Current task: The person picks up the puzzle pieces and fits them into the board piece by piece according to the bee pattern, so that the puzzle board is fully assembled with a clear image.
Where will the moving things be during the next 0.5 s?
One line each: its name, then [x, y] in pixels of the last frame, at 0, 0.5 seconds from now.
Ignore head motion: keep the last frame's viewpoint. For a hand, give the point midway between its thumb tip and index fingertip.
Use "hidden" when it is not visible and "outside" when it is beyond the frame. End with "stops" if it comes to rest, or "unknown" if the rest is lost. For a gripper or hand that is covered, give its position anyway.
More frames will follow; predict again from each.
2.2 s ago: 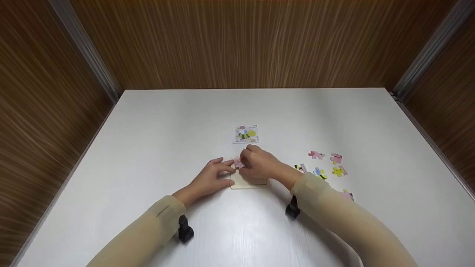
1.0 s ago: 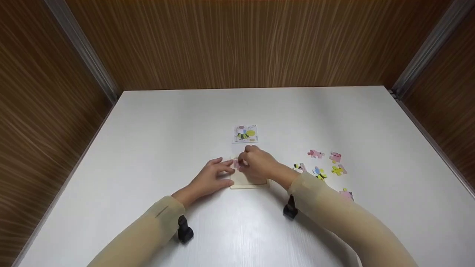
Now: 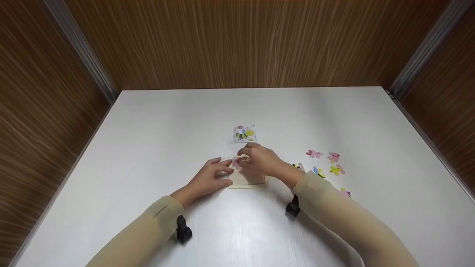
right hand: [242, 159] [252, 155]

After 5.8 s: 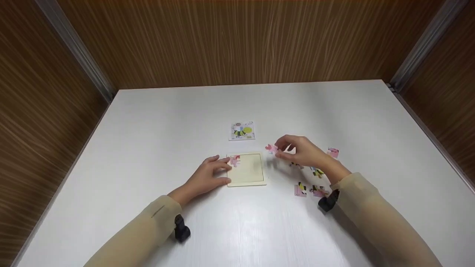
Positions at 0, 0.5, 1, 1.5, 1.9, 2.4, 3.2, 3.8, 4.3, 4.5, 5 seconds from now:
pink edge puzzle piece with red tab: [272, 149] [258, 155] [246, 157] stops
right hand: [279, 150] [265, 156] [255, 157] [251, 157] [253, 158] [252, 159] [248, 156] stops

